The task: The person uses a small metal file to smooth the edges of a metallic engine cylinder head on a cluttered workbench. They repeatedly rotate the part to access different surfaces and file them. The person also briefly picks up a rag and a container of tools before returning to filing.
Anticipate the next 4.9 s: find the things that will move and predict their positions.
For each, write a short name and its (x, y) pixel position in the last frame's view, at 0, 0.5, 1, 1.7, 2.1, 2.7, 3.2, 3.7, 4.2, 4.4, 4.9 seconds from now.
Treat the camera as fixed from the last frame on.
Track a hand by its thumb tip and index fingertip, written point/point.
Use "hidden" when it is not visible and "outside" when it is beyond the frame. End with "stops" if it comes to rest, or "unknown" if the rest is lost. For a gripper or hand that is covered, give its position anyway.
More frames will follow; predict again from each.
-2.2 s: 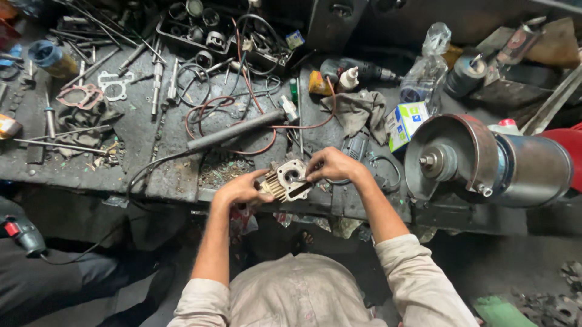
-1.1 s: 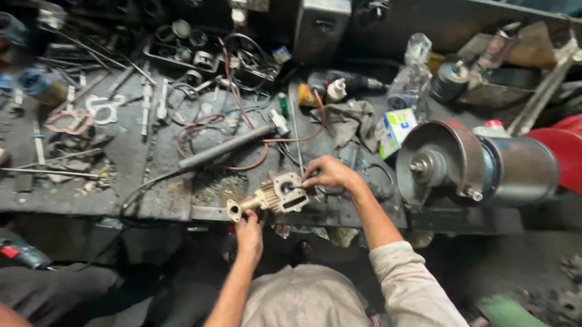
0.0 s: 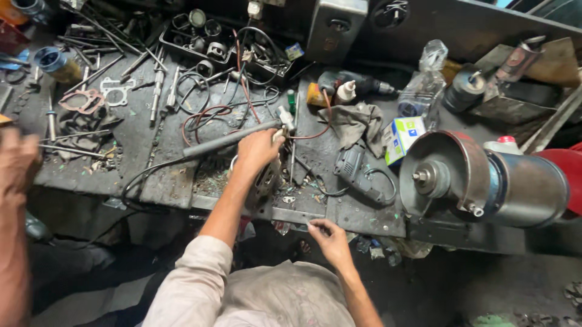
metal engine cylinder head: (266, 179) (231, 214) (238, 214) (237, 216) (250, 202) (255, 224) (258, 234) (247, 229) (228, 218) (228, 215) (231, 207)
small metal file: (314, 225) (248, 216) (269, 229) (296, 245) (303, 236) (265, 211) (266, 221) (272, 231) (256, 238) (250, 229) (250, 226)
left hand: (284, 141)/(274, 135) (230, 189)/(224, 175) (236, 186)/(233, 178) (247, 166)/(225, 167) (207, 190)/(215, 186) (223, 247)/(227, 241) (226, 253)/(228, 244) (237, 250)/(230, 221) (234, 251)/(220, 212) (233, 246)/(221, 206) (230, 235)/(222, 195)
right hand: (310, 228)/(310, 225) (254, 222)/(254, 214) (259, 212)/(255, 207) (297, 247)/(297, 246) (302, 246)/(301, 240) (267, 219)/(266, 212) (274, 227)/(272, 224) (273, 242)/(272, 228) (257, 245)/(260, 239) (248, 233)/(252, 228) (247, 227)/(251, 224)

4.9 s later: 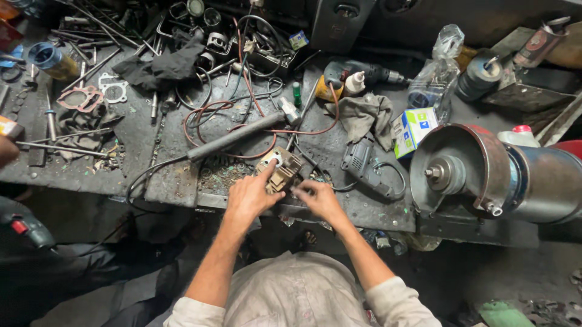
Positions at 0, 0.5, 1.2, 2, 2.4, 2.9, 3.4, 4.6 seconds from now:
metal engine cylinder head: (283, 169) (280, 172) (276, 173) (279, 174) (276, 169) (280, 174) (281, 174) (277, 179)
left hand: (283, 196)/(273, 158) (284, 196)/(270, 160) (283, 193)/(267, 170) (285, 191)/(267, 171) (284, 194)/(265, 173) (286, 194)/(266, 166) (286, 193)/(267, 165) (284, 195)/(262, 166)

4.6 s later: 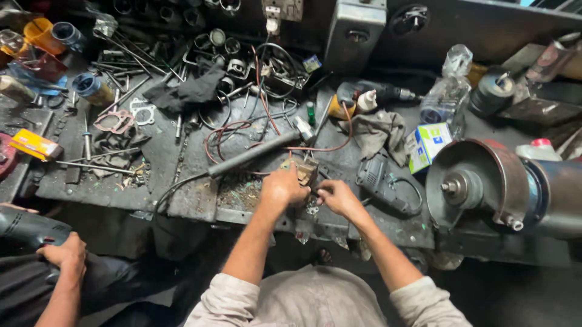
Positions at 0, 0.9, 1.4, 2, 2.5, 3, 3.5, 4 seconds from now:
metal engine cylinder head: (302, 174) (287, 172) (287, 169) (287, 159) (288, 167) (287, 161) (291, 165) (294, 164)
small metal file: (318, 192) (297, 186) (306, 189) (300, 180) (302, 185) (312, 183) (305, 183) (305, 185)
left hand: (307, 189)/(288, 160) (293, 190)/(274, 168) (293, 188)/(275, 159) (293, 183)/(276, 150) (291, 185)/(275, 152) (292, 182)/(275, 152) (295, 186)/(278, 153) (297, 185)/(281, 152)
right hand: (319, 188)/(316, 186) (305, 193)/(300, 182) (310, 196)/(309, 189) (305, 183)/(303, 179) (304, 184)/(302, 178) (310, 188)/(308, 182) (304, 184)/(306, 185) (306, 185)/(308, 187)

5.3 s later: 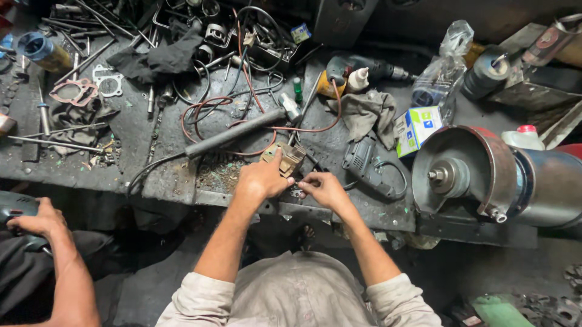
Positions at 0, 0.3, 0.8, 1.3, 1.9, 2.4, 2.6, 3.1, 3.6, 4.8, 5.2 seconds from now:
metal engine cylinder head: (286, 160) (286, 162) (287, 165) (288, 162) (282, 157) (285, 166) (289, 161) (288, 161) (294, 157) (294, 157) (296, 153)
small metal file: (299, 183) (298, 179) (296, 185) (307, 193) (311, 163) (290, 151) (296, 141) (295, 145) (303, 147) (301, 149) (306, 143)
left hand: (292, 183)/(276, 148) (291, 183)/(275, 149) (291, 184)/(276, 150) (291, 182)/(278, 148) (265, 167)/(267, 158) (276, 171)/(258, 147) (280, 169)/(261, 145) (282, 168)/(261, 142) (286, 167)/(266, 144) (289, 164)/(265, 141) (290, 164)/(267, 140)
right hand: (300, 183)/(302, 184) (300, 183)/(302, 183) (298, 185)/(300, 183) (309, 194)/(312, 194) (314, 168)/(315, 161) (296, 159)/(293, 156) (302, 153)/(300, 150) (304, 149)/(301, 148) (310, 155)/(307, 151) (307, 151)/(309, 148) (313, 151)/(314, 144)

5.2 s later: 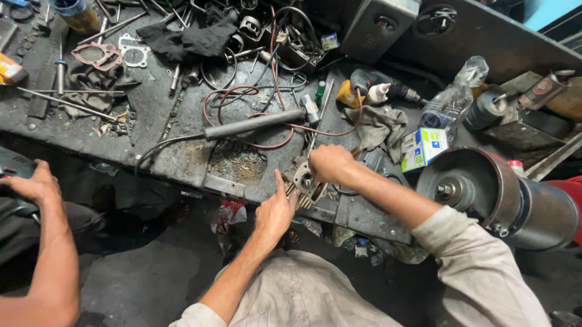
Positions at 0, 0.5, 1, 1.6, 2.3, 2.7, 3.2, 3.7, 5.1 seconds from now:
metal engine cylinder head: (304, 183) (305, 185) (305, 184) (305, 184) (303, 185) (301, 185) (300, 187) (300, 187) (205, 217)
small metal file: (312, 174) (314, 176) (314, 174) (314, 174) (316, 179) (313, 180) (308, 178) (314, 180) (230, 219)
left hand: (299, 195)/(273, 171) (300, 194)/(274, 170) (301, 194)/(274, 170) (300, 194)/(273, 171) (299, 196)/(271, 173) (298, 194)/(271, 170) (297, 195)/(269, 172) (294, 202)/(270, 174) (213, 234)/(191, 208)
right hand: (320, 182)/(319, 175) (319, 179)/(320, 176) (320, 180)/(320, 174) (320, 178)/(320, 175) (321, 183)/(319, 178) (318, 184)/(316, 180) (317, 183)/(316, 178) (318, 186)/(319, 179) (231, 222)/(235, 219)

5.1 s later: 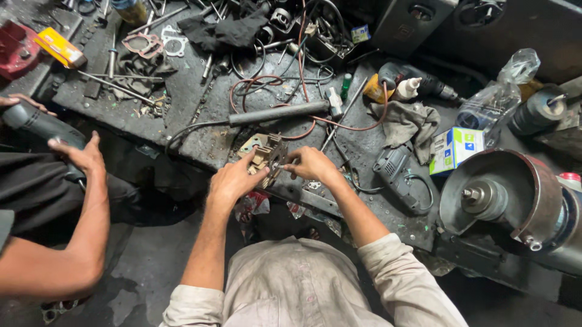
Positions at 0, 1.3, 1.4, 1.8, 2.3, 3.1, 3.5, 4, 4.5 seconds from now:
metal engine cylinder head: (264, 157) (267, 158) (265, 155) (265, 156) (264, 161) (300, 159) (303, 162) stops
small metal file: (283, 166) (286, 173) (287, 165) (287, 179) (293, 167) (322, 162) (317, 153) stops
left hand: (268, 172)/(253, 148) (273, 171)/(257, 148) (273, 170)/(257, 146) (274, 170)/(257, 146) (271, 173)/(252, 151) (284, 169)/(286, 167) (294, 183)/(284, 166) (297, 183)/(287, 167) (301, 186)/(288, 170)
right hand: (284, 169)/(287, 168) (289, 170)/(293, 169) (289, 170)/(292, 169) (290, 173)/(294, 168) (295, 170)/(298, 170) (324, 166)/(327, 161) (313, 149)/(317, 144) (312, 154)/(316, 148) (312, 154)/(314, 149)

